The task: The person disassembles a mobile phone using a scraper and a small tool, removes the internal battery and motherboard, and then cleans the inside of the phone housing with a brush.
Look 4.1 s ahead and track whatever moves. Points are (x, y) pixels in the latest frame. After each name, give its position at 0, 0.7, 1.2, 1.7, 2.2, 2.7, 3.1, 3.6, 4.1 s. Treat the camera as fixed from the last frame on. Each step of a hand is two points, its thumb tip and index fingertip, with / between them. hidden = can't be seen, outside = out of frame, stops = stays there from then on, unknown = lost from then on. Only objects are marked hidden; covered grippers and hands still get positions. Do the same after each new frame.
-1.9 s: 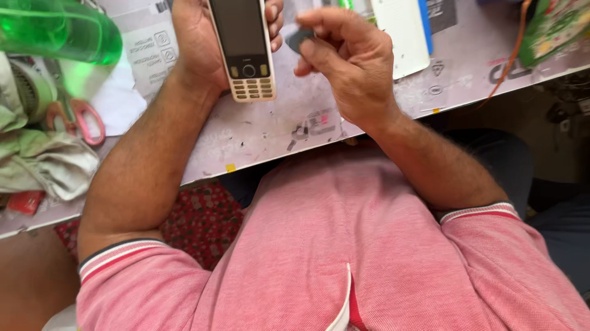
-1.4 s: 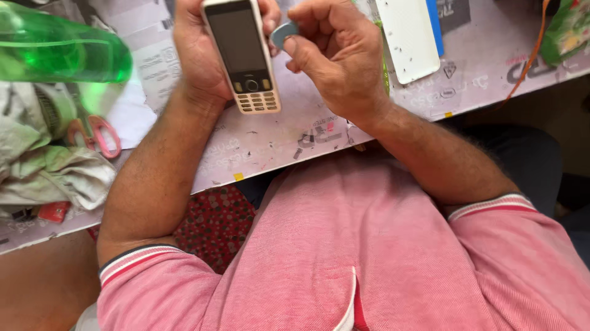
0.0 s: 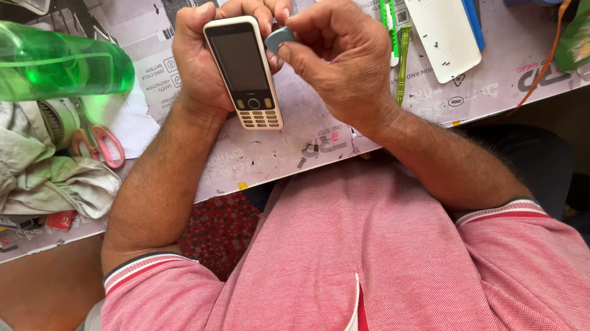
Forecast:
blue-gray plastic pry pick: (279, 40) (282, 77) (282, 76) (283, 92) (277, 98) (278, 86) (281, 91) stops
left hand: (202, 1)/(263, 38) outside/(250, 34) outside/(249, 43) outside/(248, 26) outside/(253, 31) outside/(257, 45) outside/(264, 47) outside/(263, 53) outside/(254, 51)
right hand: (285, 47)/(293, 32) (286, 80)/(286, 59) (284, 79)/(284, 63) (287, 88)/(283, 63) (283, 101)/(280, 82) (287, 91)/(282, 70) (287, 95)/(287, 82) (289, 95)/(297, 86) (287, 92)/(288, 80)

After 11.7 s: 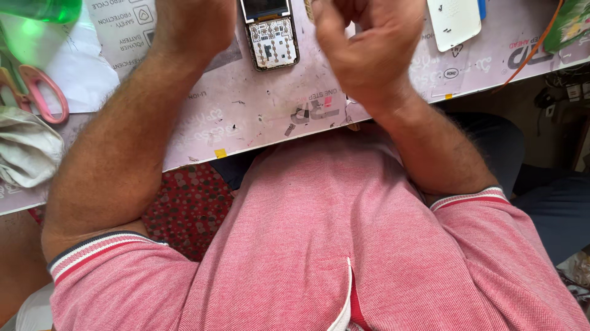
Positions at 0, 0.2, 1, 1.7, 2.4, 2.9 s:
phone front housing with keypad: (309, 9) outside outside outside (222, 6) (234, 12)
phone body with motherboard and screen: (269, 26) (269, 26) (269, 26) (269, 26) (267, 9) (276, 13)
right hand: outside/(328, 13) (278, 9)/outside (288, 37)/outside (288, 19)/outside (273, 52)/(260, 2) (269, 42)/outside

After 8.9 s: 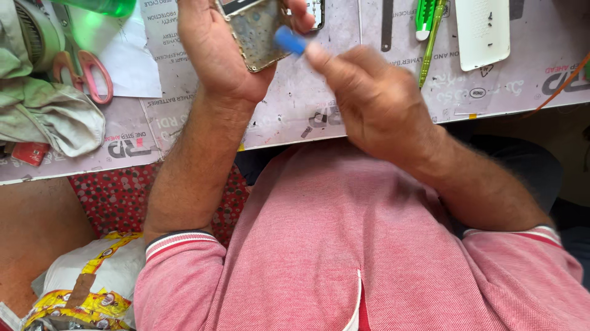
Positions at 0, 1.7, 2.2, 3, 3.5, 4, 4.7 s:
phone front housing with keypad: (254, 26) (218, 13) outside outside outside outside outside
phone body with motherboard and screen: (314, 13) outside outside outside stops
blue toothbrush: (297, 44) outside hidden hidden hidden hidden hidden
right hand: (328, 89)/(296, 68) outside unknown

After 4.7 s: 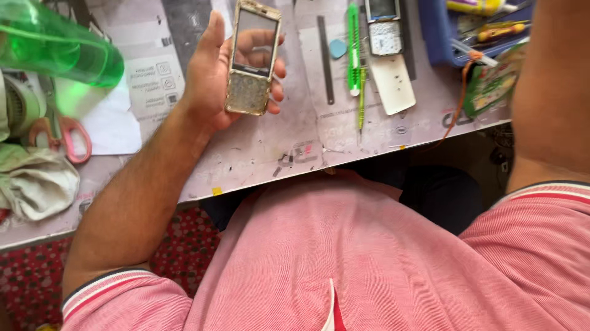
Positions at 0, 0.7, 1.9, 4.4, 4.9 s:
phone front housing with keypad: (253, 58) (258, 73) (246, 87) hidden hidden
blue toothbrush: hidden (281, 48) (260, 108) (273, 118) (279, 120)
left hand: (208, 13)/(282, 40) (202, 16)/(283, 41) (228, 45)/(272, 62) unknown
right hand: (388, 34)/(390, 22) (302, 56)/(301, 45) (282, 112)/(274, 104) (295, 123)/(286, 117) (304, 125)/(293, 119)

